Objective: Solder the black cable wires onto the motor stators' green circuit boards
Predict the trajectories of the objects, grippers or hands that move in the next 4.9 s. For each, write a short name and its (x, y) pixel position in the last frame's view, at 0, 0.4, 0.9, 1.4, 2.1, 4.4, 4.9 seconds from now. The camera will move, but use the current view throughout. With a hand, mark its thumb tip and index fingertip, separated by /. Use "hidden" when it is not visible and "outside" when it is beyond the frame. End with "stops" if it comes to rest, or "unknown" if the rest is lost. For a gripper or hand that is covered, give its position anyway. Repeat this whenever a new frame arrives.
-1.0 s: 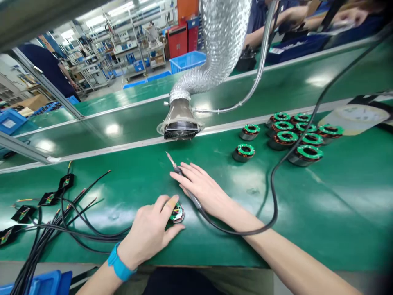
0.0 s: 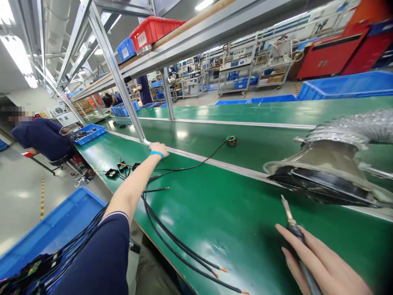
soldering iron: (304, 258) (310, 271) outside outside outside outside outside
motor stator with green board: hidden hidden (312, 285) (312, 281) (312, 277) outside (317, 283)
black cable with controller module: (183, 169) (169, 171) (185, 161) stops
black cable with controller module: (175, 242) (175, 242) (175, 242) (168, 222) (170, 208) outside (200, 226)
left hand: (176, 152)/(172, 148) (152, 143)/(146, 140) (150, 167)/(150, 163) (137, 180)/(144, 181) (191, 207)/(193, 209) outside (280, 259)/(279, 268)
right hand: (282, 255)/(278, 225) (287, 254)/(282, 228) (302, 290)/(302, 258) unknown

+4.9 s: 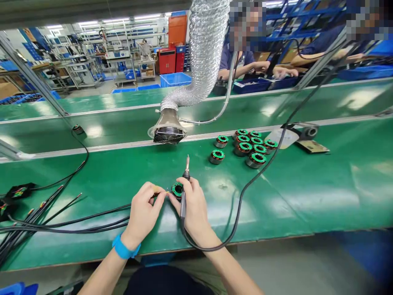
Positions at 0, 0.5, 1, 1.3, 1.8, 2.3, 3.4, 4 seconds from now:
soldering iron: (184, 201) (194, 219) (235, 245) (236, 252) (234, 247) (233, 246) (234, 230) (232, 226)
motor stator with green board: (177, 191) (174, 207) (174, 207) (175, 205) (175, 204) (175, 202) (176, 198) (178, 194)
black cable with controller module: (80, 220) (86, 218) (94, 214) (97, 213) (98, 212) stops
left hand: (165, 193)/(166, 198) (168, 203)/(170, 207) (170, 210)/(172, 213) stops
right hand: (173, 190)/(177, 181) (172, 216)/(177, 200) (217, 227)/(206, 227) (218, 233)/(203, 237) (217, 229)/(202, 234) (221, 230)/(205, 231) (219, 213)/(207, 223) (214, 209)/(203, 220)

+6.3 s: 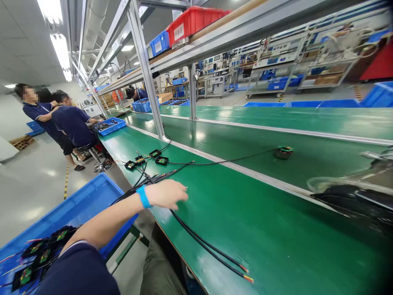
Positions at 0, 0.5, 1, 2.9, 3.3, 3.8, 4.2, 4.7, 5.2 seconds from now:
black cable with controller module: (215, 163) (215, 163) (215, 163) (228, 172) (220, 157) stops
black cable with controller module: hidden hidden (204, 180) (207, 186) (207, 186) (202, 193) (212, 200) (217, 204) (215, 204)
left hand: (176, 206)/(180, 201) (147, 163)/(146, 165) (156, 179)/(155, 180) (203, 135)/(202, 137) (249, 179)/(243, 177) (316, 250)/(316, 254) outside outside outside

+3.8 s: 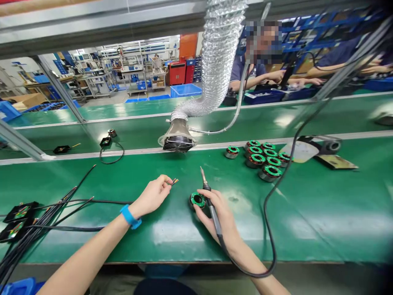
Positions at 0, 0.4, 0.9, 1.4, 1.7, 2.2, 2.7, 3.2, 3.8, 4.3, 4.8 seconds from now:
soldering iron: (214, 213) (200, 214) (201, 220) (204, 232) (202, 250) (200, 212) (201, 234) (254, 269) (253, 264) (253, 250) (248, 247)
motor stator with green board: (197, 201) (184, 201) (182, 201) (182, 201) (182, 201) (182, 202) (184, 220) stops
black cable with controller module: (101, 202) (107, 203) (111, 203) (111, 203) (115, 203) (108, 204) (112, 207) (116, 206) (116, 205) (116, 205) (120, 202)
left hand: (171, 184)/(173, 186) (177, 201)/(180, 206) (180, 210)/(178, 217) (181, 216)/(180, 222) (182, 243)/(179, 251) (169, 212)/(171, 217) (180, 218)/(181, 222) stops
right hand: (198, 203)/(198, 191) (183, 203)/(184, 190) (183, 208)/(186, 199) (187, 217)/(186, 209) (187, 239)/(178, 237) (183, 207)/(180, 192) (179, 225)/(186, 207) (242, 248)/(223, 245) (234, 241)/(216, 244) (240, 232)/(222, 237) (233, 228)/(215, 234)

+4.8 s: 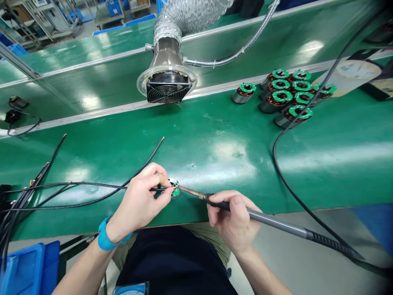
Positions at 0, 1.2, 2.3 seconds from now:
soldering iron: (249, 213) (255, 212) (259, 206)
right hand: (231, 193)/(208, 200) (234, 191)/(214, 200) (235, 186)/(216, 196)

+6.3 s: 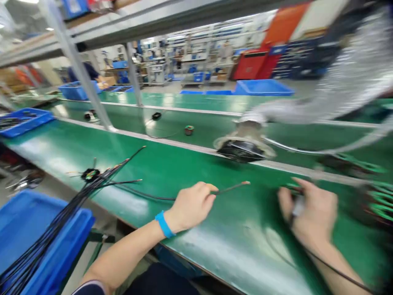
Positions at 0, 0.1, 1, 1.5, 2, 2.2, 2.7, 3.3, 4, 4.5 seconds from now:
soldering iron: (298, 206) (284, 210) (298, 254) (296, 268) (289, 272) (281, 270) (273, 229) outside (315, 285) outside
motor stator with green board: (294, 193) (274, 193) (250, 210) (250, 210) (250, 210) (250, 210) (245, 209) (232, 228) stops
black cable with controller module: (157, 198) (152, 197) (168, 202) (166, 210) (155, 213) (152, 211) (140, 210) (148, 213) (143, 216) (160, 208)
left hand: (214, 198)/(217, 194) (217, 199)/(220, 193) (254, 219)/(241, 233) (259, 233)/(243, 231) (247, 233)/(241, 237) (238, 242)/(235, 250) (224, 206)/(220, 211) (218, 210)/(217, 214) (211, 204)/(210, 207) (233, 225)/(234, 228)
right hand: (279, 184)/(284, 182) (275, 191)/(278, 183) (260, 219)/(279, 211) (255, 228)/(271, 225) (254, 235)/(266, 230) (249, 243)/(250, 234) (246, 215)/(249, 199) (292, 278)/(276, 267) (291, 250)/(263, 252) (335, 278)/(294, 271)

